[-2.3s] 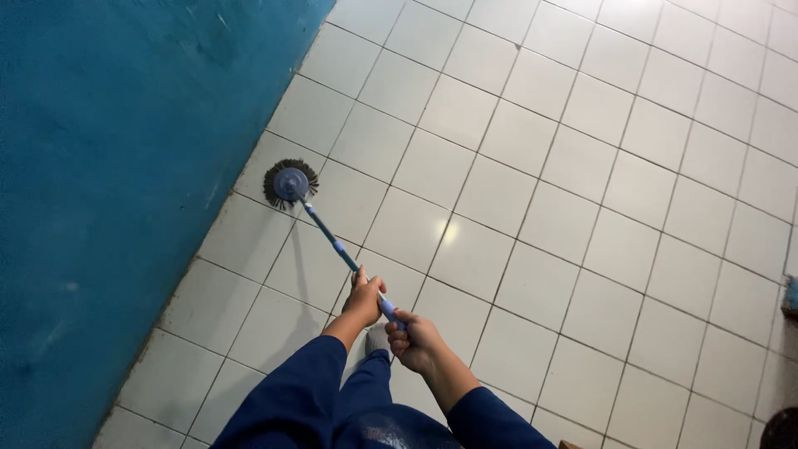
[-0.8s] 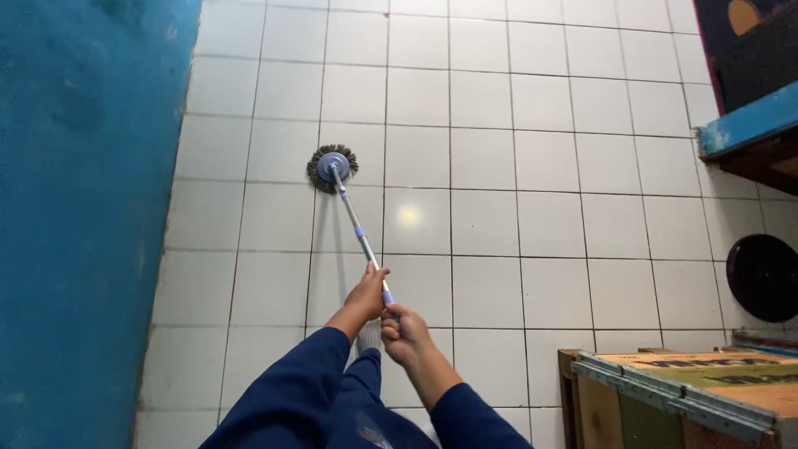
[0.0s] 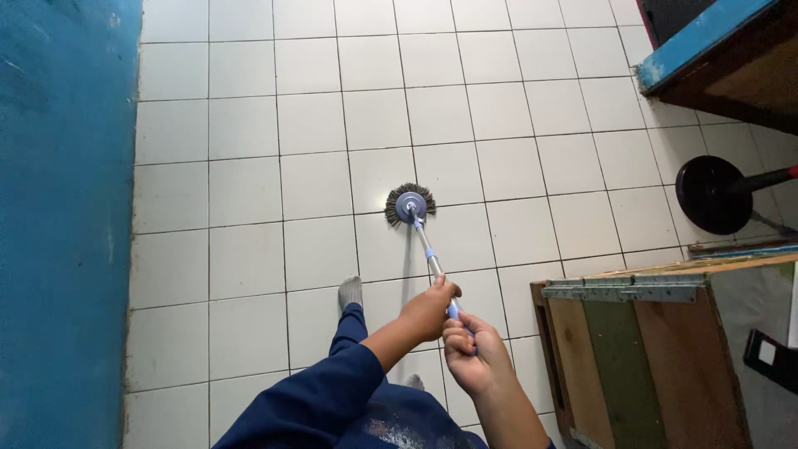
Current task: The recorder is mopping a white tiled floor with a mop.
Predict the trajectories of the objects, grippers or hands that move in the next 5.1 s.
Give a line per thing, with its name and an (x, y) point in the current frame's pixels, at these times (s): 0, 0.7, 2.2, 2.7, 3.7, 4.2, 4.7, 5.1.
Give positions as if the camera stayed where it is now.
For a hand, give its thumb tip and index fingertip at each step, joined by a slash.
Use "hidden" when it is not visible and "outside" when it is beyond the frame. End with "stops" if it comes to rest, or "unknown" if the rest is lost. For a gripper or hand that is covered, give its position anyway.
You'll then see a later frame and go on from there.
blue spin mop with metal handle: (428, 247) (429, 186) (440, 211) (490, 189) (498, 220) (530, 236) (625, 236) (600, 246)
left hand: (451, 319)/(456, 293) (416, 262)/(415, 246) (364, 234)/(370, 228) (389, 201)/(394, 199) (431, 193)/(440, 189) (447, 194)/(455, 193) (515, 210)/(517, 209) (513, 220)/(516, 219)
right hand: (461, 312)/(462, 322) (437, 250)/(437, 256) (421, 255)/(414, 258) (462, 225)/(453, 226) (460, 242)/(454, 241) (483, 251)/(475, 246) (583, 251)/(575, 247) (545, 270)/(532, 265)

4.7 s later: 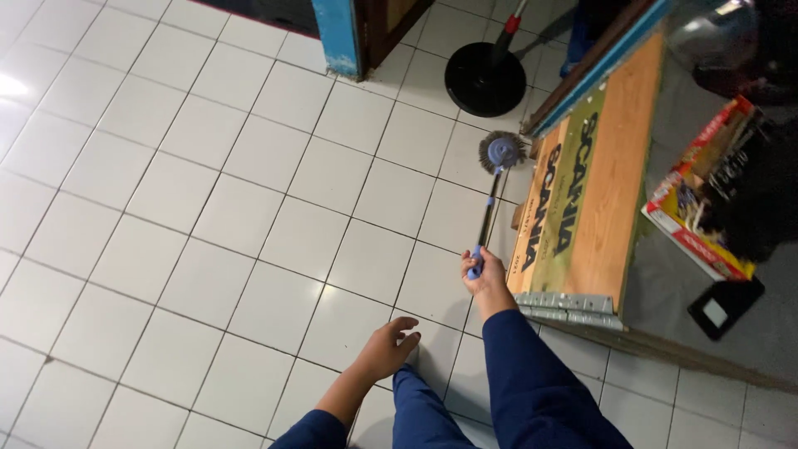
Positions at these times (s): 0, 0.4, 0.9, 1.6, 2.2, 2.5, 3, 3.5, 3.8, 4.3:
blue spin mop with metal handle: (490, 202) (487, 235) (433, 257) (396, 196) (355, 142) (380, 142) (416, 265) (353, 344) (358, 303) (397, 178)
left hand: (417, 337)/(415, 323) (425, 344)/(424, 329) (410, 348)/(410, 334) (356, 299)/(355, 291) (327, 268)/(326, 262) (344, 299)/(342, 293) (353, 393)/(350, 379) (303, 441)/(306, 425) (290, 431)/(294, 417) (292, 344)/(293, 336)
right hand: (481, 244)/(474, 250) (481, 296)/(470, 308) (436, 329)/(428, 341) (411, 261)/(408, 278) (370, 194)/(367, 210) (400, 189)/(397, 198) (409, 316)/(399, 330) (339, 392)/(325, 411) (342, 352)/(329, 371) (397, 216)/(386, 227)

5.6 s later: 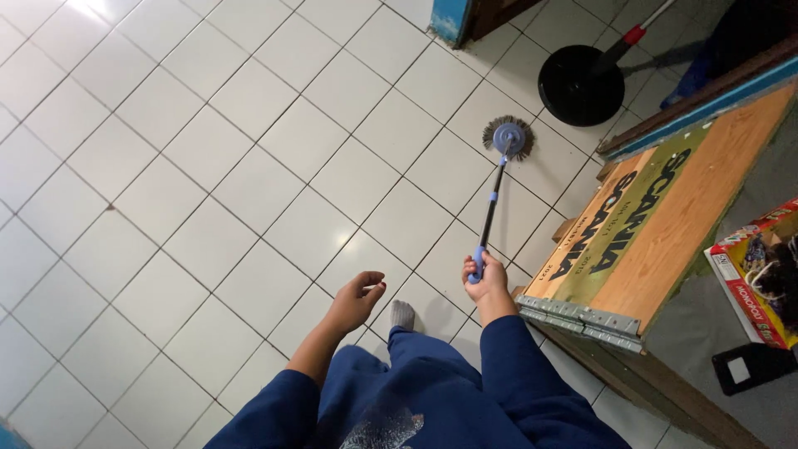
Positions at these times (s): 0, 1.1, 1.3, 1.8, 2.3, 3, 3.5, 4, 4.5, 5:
blue spin mop with metal handle: (494, 196) (334, 317) (326, 326) (322, 403) (301, 440) (177, 440) (221, 404) (274, 333) (255, 401) outside
left hand: (383, 286)/(381, 277) (370, 343)/(365, 335) (376, 345)/(374, 340) (361, 376)/(383, 376) (337, 387)/(356, 378) (238, 382)/(238, 368) (263, 327)/(252, 328) (293, 254)/(288, 264) (284, 314)/(279, 323) (279, 366)/(267, 377)
right hand: (484, 250)/(477, 253) (375, 377)/(373, 392) (378, 388)/(369, 378) (400, 398)/(390, 394) (374, 401)/(364, 402) (208, 393)/(215, 391) (212, 317)/(218, 331) (281, 226)/(281, 244) (273, 296)/(272, 308) (259, 374)/(268, 383)

